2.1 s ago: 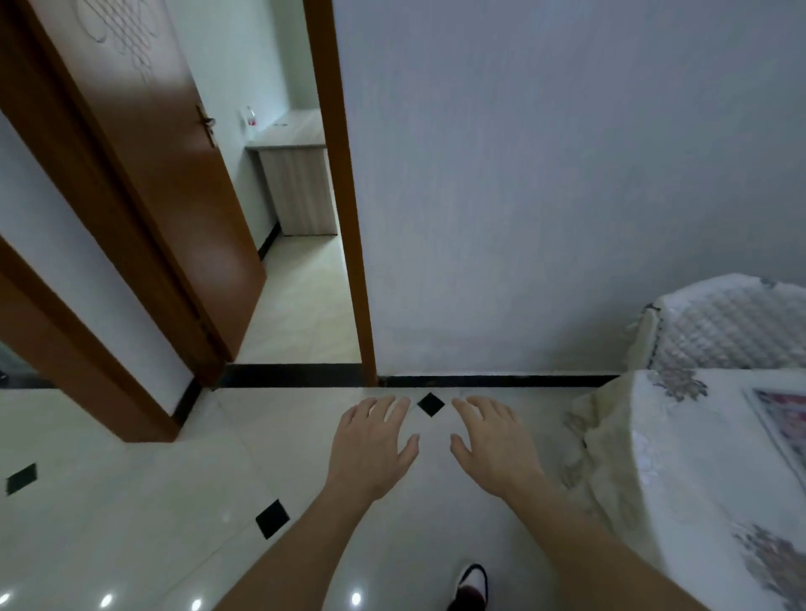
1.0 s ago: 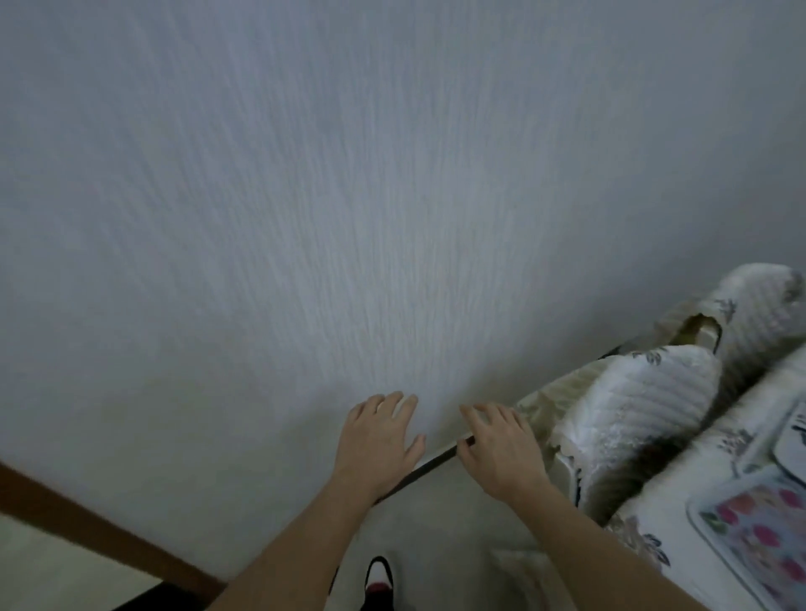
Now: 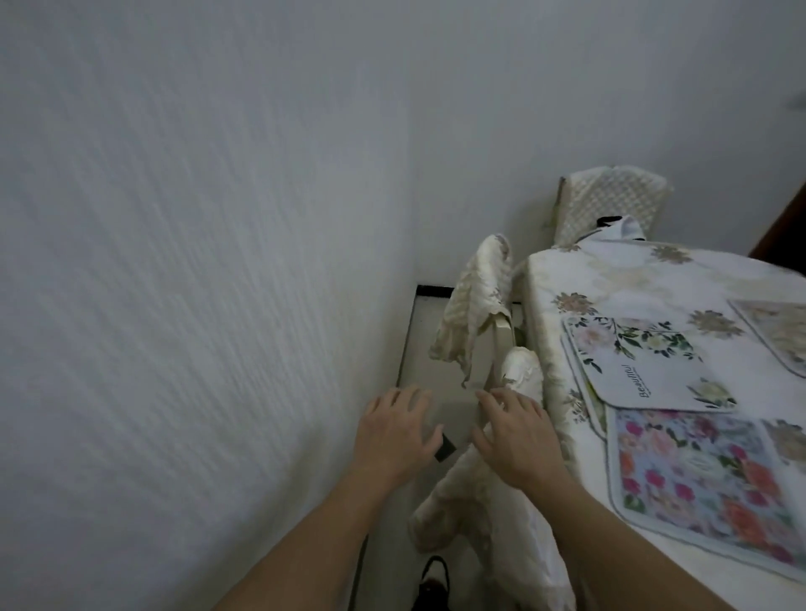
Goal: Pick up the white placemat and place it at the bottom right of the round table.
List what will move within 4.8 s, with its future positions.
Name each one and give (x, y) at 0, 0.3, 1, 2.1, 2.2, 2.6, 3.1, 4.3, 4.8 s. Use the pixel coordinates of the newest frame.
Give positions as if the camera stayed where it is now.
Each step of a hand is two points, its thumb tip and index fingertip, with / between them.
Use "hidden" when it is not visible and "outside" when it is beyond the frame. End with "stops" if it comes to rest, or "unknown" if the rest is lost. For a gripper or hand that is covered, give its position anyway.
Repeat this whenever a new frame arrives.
white floral placemat with 'Beautiful' lettering: (644, 362) (644, 362) (644, 362) (642, 356) (642, 358) (639, 362) (646, 349) (715, 444) outside
left hand: (440, 424)/(428, 390) (473, 342)/(466, 321) (598, 323)/(602, 313) (628, 322)/(632, 315) (625, 324)/(631, 315) (629, 323)/(622, 318) (644, 304)/(628, 303) (742, 377)/(720, 378) outside/(784, 538)
right hand: (476, 428)/(481, 400) (510, 354)/(518, 345) (629, 376)/(652, 374) (667, 393)/(676, 409) (666, 392)/(675, 409) (675, 395)/(678, 408) (696, 383)/(693, 395) (776, 528)/(757, 542) outside

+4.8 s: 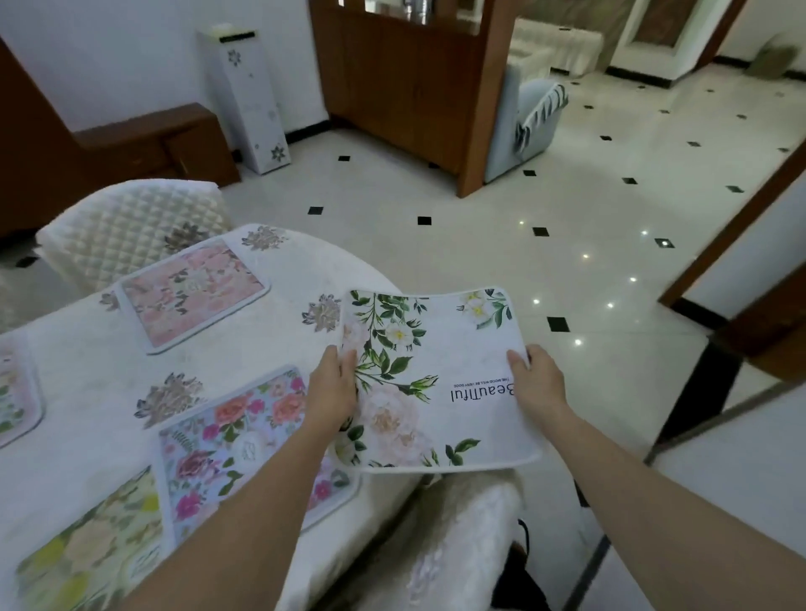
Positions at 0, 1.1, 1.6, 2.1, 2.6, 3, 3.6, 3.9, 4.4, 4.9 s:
white floral placemat with 'Beautiful' lettering: (435, 378) (554, 236) (489, 186) (421, 149) (360, 115) (313, 110) (203, 112) (156, 113) (69, 120) outside
left hand: (351, 352)/(348, 374) (494, 222)/(494, 240) (438, 180)/(440, 195) (376, 148)/(380, 160) (322, 111)/(326, 121) (276, 107)/(283, 119) (162, 114)/(172, 123) (113, 117)/(125, 124) (25, 126)/(37, 135) outside
right hand: (514, 352)/(515, 365) (595, 223)/(594, 236) (524, 171)/(527, 183) (449, 135)/(450, 143) (381, 103)/(384, 111) (329, 99)/(331, 106) (216, 96)/(223, 104) (169, 96)/(175, 105) (75, 103)/(82, 111) outside

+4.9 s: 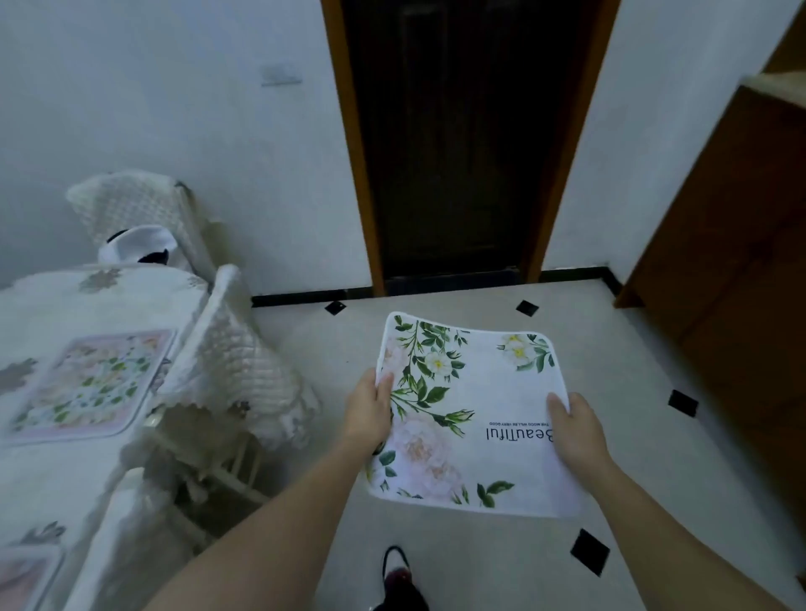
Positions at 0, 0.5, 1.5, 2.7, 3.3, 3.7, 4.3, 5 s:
white floral placemat with 'Beautiful' lettering: (471, 415) (383, 302) (302, 200) (142, 216) (86, 266) (71, 288) (72, 295) (70, 295)
left hand: (388, 374)/(393, 386) (317, 288)/(324, 297) (253, 198)/(259, 208) (94, 232)/(107, 239) (42, 295)/(57, 300) (30, 322)/(42, 324) (26, 332)/(26, 340) (30, 334)/(26, 340)
right hand: (552, 398)/(550, 415) (433, 276)/(434, 287) (328, 178)/(332, 186) (156, 194)/(161, 201) (101, 244)/(109, 249) (88, 266)/(98, 270) (89, 269)/(100, 270) (91, 268)/(93, 265)

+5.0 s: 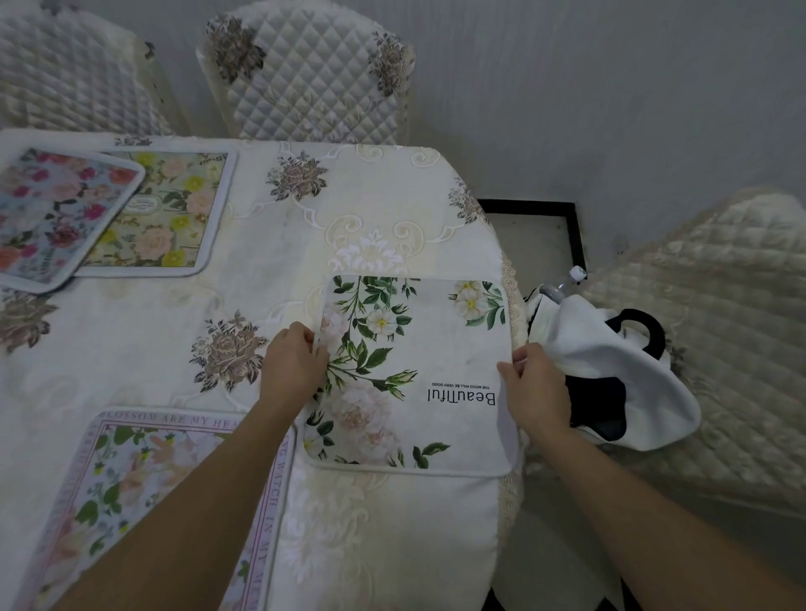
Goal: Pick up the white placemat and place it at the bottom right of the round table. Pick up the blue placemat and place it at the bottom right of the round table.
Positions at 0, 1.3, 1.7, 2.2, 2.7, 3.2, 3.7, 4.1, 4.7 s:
left hand: (321, 346)/(310, 346) (413, 362)/(395, 314) (459, 391)/(434, 324) (458, 536)/(407, 454) outside unknown
right hand: (504, 363)/(514, 365) (461, 367)/(478, 313) (494, 398)/(494, 335) (479, 498)/(456, 415) outside unknown

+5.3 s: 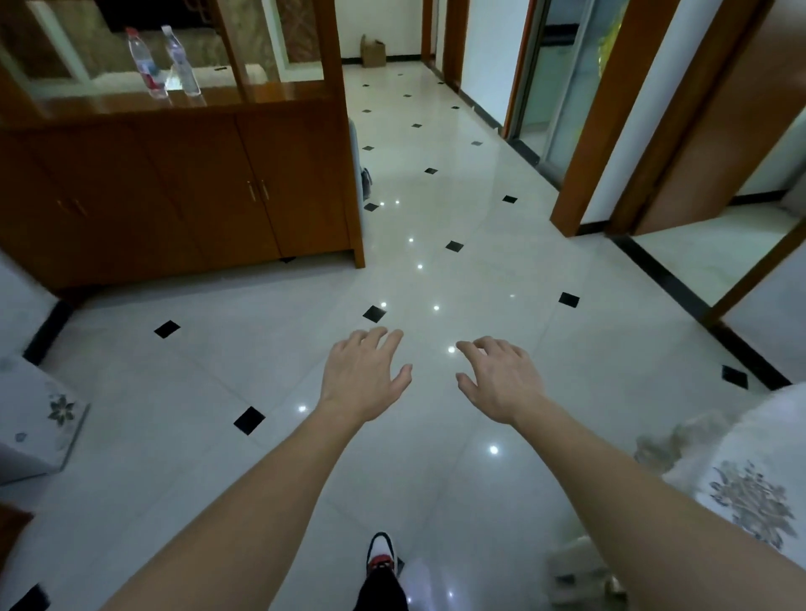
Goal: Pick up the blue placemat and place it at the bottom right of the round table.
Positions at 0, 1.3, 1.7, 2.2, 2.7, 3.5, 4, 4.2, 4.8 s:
left hand: (407, 363)/(395, 331) (591, 207)/(591, 198) (665, 196)/(668, 188) (750, 176)/(758, 170) outside outside outside outside outside
right hand: (460, 374)/(462, 345) (622, 218)/(635, 210) (690, 218)/(706, 214) (782, 191)/(802, 191) outside outside outside outside outside

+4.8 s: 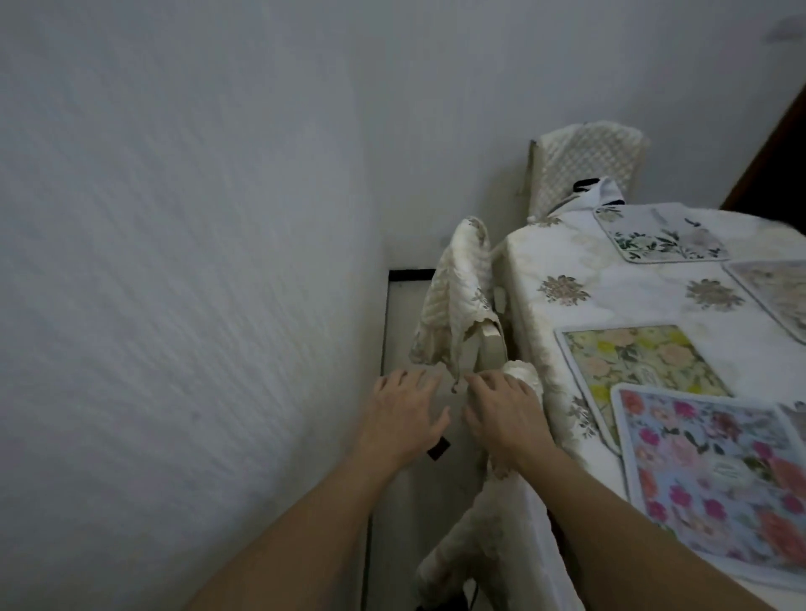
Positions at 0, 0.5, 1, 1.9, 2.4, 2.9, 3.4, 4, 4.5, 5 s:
blue placemat with pink flowers: (724, 472) (724, 472) (724, 472) (728, 469) (742, 475) (799, 559) (765, 570) (752, 557) (743, 546) (737, 545)
left hand: (449, 408)/(438, 371) (560, 334)/(556, 316) (672, 382)/(681, 372) (700, 408)/(707, 391) (726, 405)/(710, 403) (759, 458)/(733, 458) (719, 466)/(694, 468) (705, 457)/(682, 457) (696, 448)/(677, 445) (691, 447)/(672, 445)
right hand: (466, 406)/(467, 379) (583, 368)/(594, 353) (714, 471)/(742, 469) (759, 553)/(784, 593) outside/(805, 580) outside outside outside outside outside

